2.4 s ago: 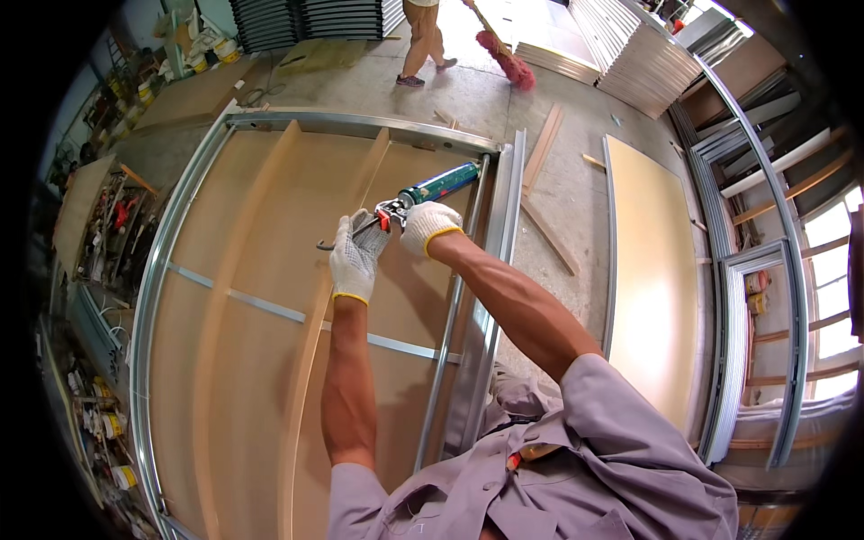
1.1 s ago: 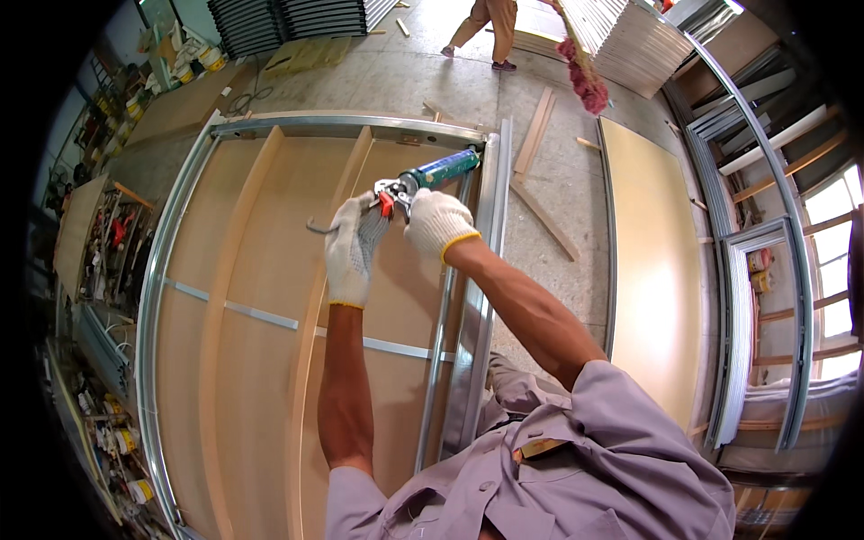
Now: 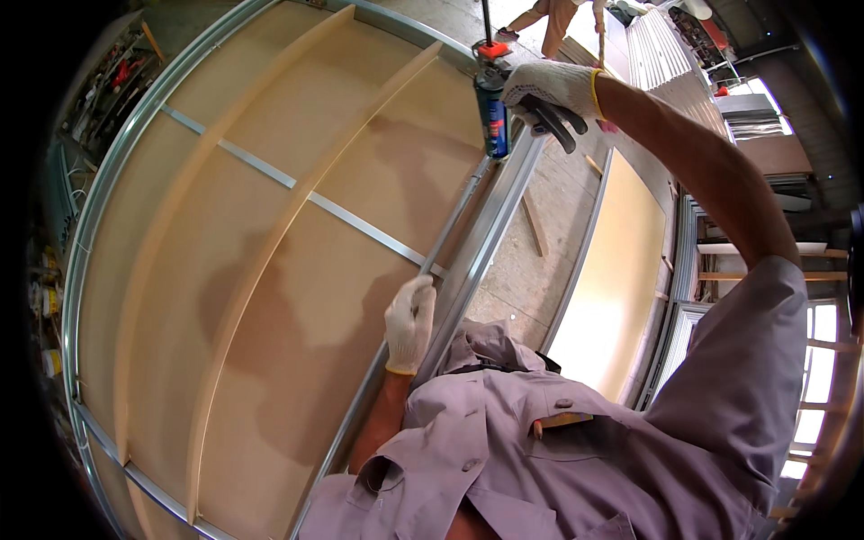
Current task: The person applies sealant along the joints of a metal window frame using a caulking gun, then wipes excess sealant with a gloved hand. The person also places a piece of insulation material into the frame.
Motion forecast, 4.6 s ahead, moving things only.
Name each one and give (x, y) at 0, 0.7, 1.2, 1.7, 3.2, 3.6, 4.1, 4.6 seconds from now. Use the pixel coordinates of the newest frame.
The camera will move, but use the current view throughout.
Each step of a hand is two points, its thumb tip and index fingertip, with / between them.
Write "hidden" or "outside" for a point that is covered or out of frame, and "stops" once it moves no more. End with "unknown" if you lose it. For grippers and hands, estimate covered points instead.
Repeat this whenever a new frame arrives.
green caulking gun with sealant tube: (493, 92) (484, 84) (502, 70) (485, 118) (428, 113) (295, 377) (272, 534) outside
left hand: (432, 292)/(426, 279) (507, 123)/(482, 115) (513, 115)/(482, 112) (482, 166)/(456, 161) (434, 184)/(395, 186) (317, 412)/(286, 418) outside outside
right hand: (501, 97)/(513, 107) (510, 62)/(517, 66) (552, 63)/(545, 67) (535, 115)/(519, 112) (479, 83)/(449, 96) (340, 350)/(318, 349) outside/(299, 532) outside

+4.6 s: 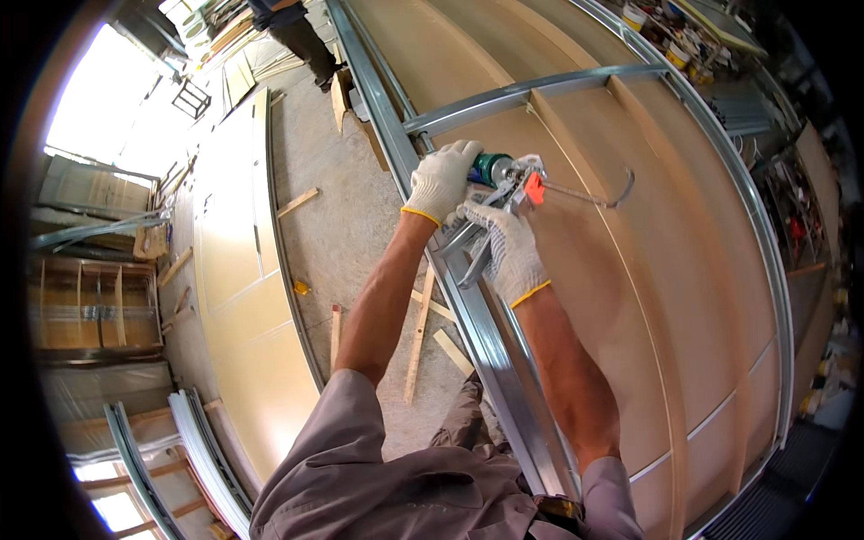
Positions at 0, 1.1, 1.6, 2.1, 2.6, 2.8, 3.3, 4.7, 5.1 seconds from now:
green caulking gun with sealant tube: (495, 170) (481, 131) (549, 198) (597, 281) (620, 329) (638, 383) (648, 463) (668, 327) (565, 161)
left hand: (472, 183)/(476, 149) (465, 153)/(465, 126) (514, 218)/(509, 192) (554, 299)/(553, 264) (580, 347)/(582, 310) (601, 399)/(603, 366) (622, 479)/(628, 450) (623, 322)/(654, 293) (543, 158)/(566, 138)
right hand: (469, 206)/(476, 198) (487, 146)/(494, 165) (552, 245)/(567, 264) (607, 349)/(604, 360) (628, 394)/(629, 400) (647, 443)/(649, 434) (650, 517)/(657, 500) (662, 402)/(668, 365) (539, 195)/(551, 185)

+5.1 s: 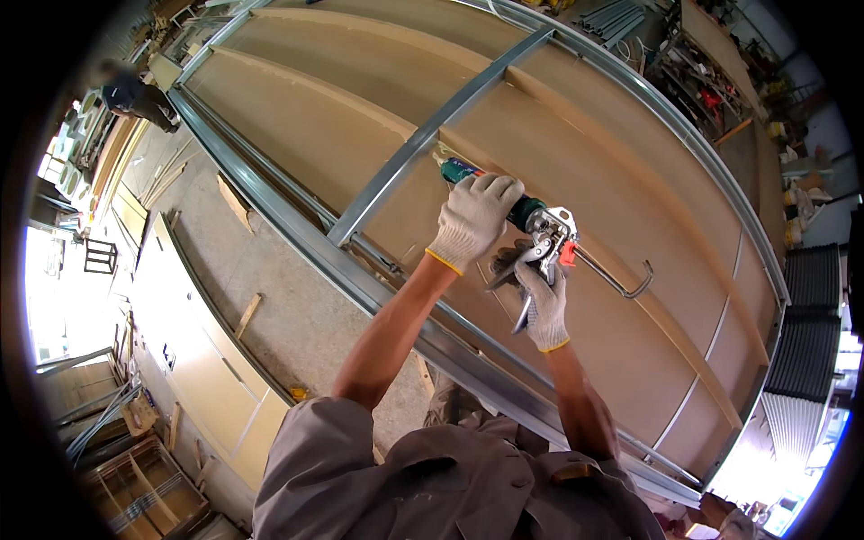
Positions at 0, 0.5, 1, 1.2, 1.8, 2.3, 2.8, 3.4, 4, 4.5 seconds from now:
green caulking gun with sealant tube: (527, 213) (508, 222) (480, 262) (476, 241) (505, 243) (589, 329) (617, 341) (635, 376) (647, 377) (641, 327)
left hand: (499, 216)/(519, 186) (492, 220)/(504, 192) (459, 269)/(464, 234) (460, 255)/(460, 220) (481, 249)/(492, 221) (563, 365)/(587, 336) (648, 359)/(658, 301) (685, 392)/(699, 362) (686, 399)/(702, 380) (678, 350)/(679, 298)
right hand: (518, 266)/(522, 246) (491, 264)/(493, 259) (480, 316)/(480, 314) (498, 283)/(495, 283) (525, 300)/(520, 274) (578, 415)/(584, 374) (561, 419)/(556, 355) (533, 430)/(557, 379) (537, 449)/(559, 416) (578, 476)/(602, 422)

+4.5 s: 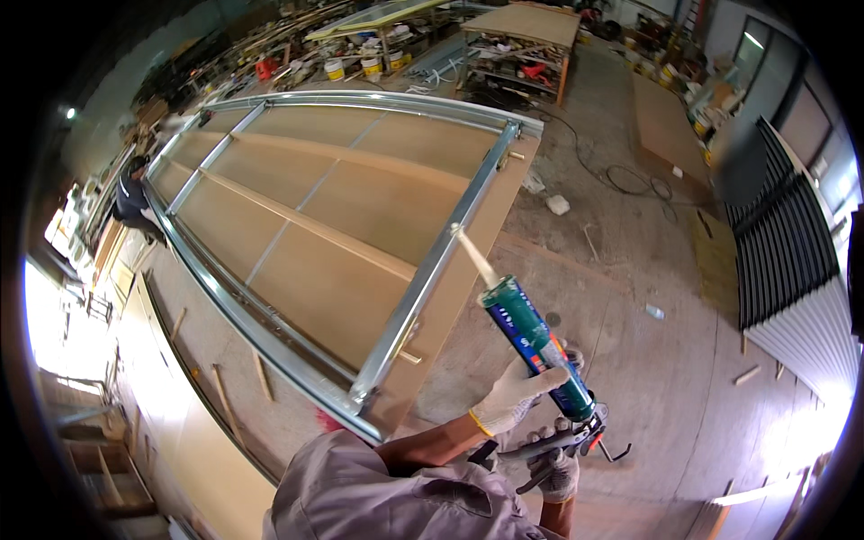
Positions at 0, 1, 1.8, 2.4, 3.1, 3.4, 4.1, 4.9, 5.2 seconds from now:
green caulking gun with sealant tube: (551, 367) (536, 350) (482, 286) (378, 260) (337, 444) (340, 458) (319, 462) (311, 527) (313, 527)
left hand: (562, 374)/(563, 347) (559, 378)/(530, 332) (480, 364)/(468, 363) (401, 330)/(391, 336) (356, 490)/(346, 478) (364, 500)/(355, 487) (341, 504)/(335, 492) outside outside
right hand: (554, 455)/(559, 423) (589, 415)/(577, 381) (529, 307)/(516, 305) (434, 251)/(421, 255) (348, 410)/(346, 419) (346, 429)/(345, 439) (325, 429)/(324, 439) (316, 520)/(316, 522) (319, 519)/(321, 522)

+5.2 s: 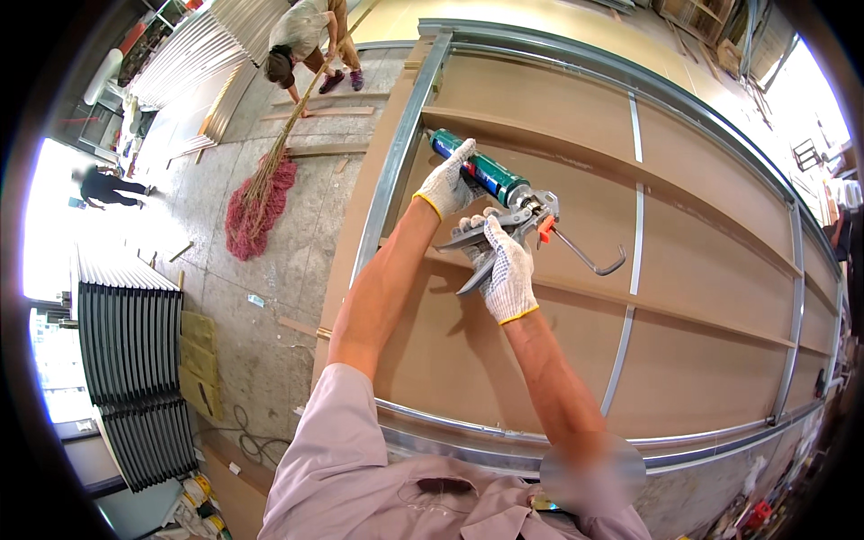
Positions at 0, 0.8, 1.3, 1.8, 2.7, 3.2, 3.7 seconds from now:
green caulking gun with sealant tube: (499, 184) (506, 205) (507, 201) (508, 198) (556, 183) (509, 314) (495, 336)
left hand: (469, 140)/(478, 153) (455, 174)/(471, 181) (450, 182)/(468, 187) (451, 189)/(465, 192) (494, 171)/(505, 171) (455, 289)/(468, 286) (447, 303)/(461, 301)
right hand: (493, 219)/(489, 212) (519, 242)/(522, 257) (540, 230)/(526, 234) (551, 218)/(542, 234) (632, 209)/(601, 213) (539, 368)/(523, 359) (514, 387)/(509, 391)

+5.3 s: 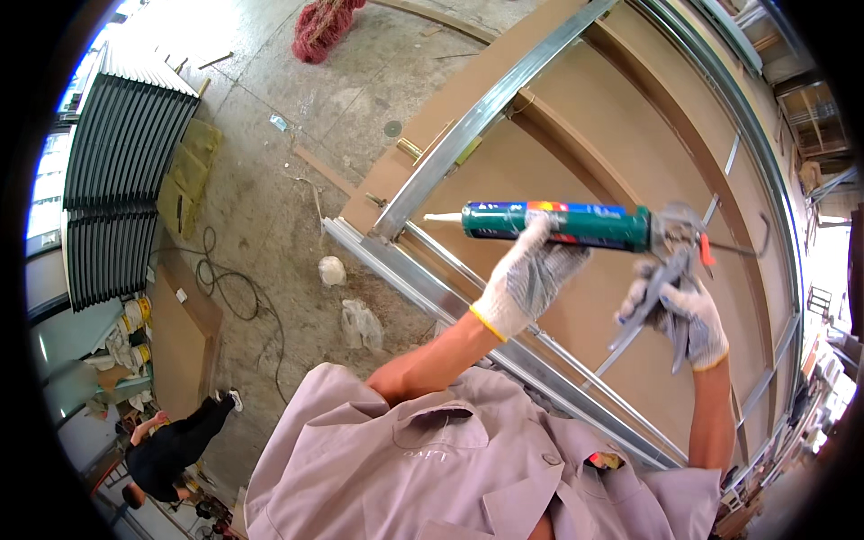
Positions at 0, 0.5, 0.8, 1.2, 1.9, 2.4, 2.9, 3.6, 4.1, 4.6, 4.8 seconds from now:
green caulking gun with sealant tube: (605, 227) (550, 269) (542, 274) (588, 319) (646, 361) (670, 396) (691, 411) (701, 424) (705, 432) (703, 437) (702, 441)
left hand: (536, 218)/(558, 216) (486, 249)/(507, 242) (478, 253)/(501, 245) (546, 308)/(559, 314) (627, 359)/(628, 329) (652, 399)/(661, 377) (676, 416)/(679, 396) (690, 429)/(691, 408) (693, 437)/(694, 420) (694, 439)/(696, 426) (693, 442)/(699, 434)
right hand: (661, 279)/(635, 263) (589, 333)/(577, 320) (576, 337)/(574, 339) (621, 378)/(620, 379) (658, 412)/(649, 404) (681, 438)/(679, 437) (704, 447)/(701, 445) (711, 450)/(710, 446) (711, 456)/(710, 453) (715, 460)/(707, 450) (709, 467)/(704, 450)

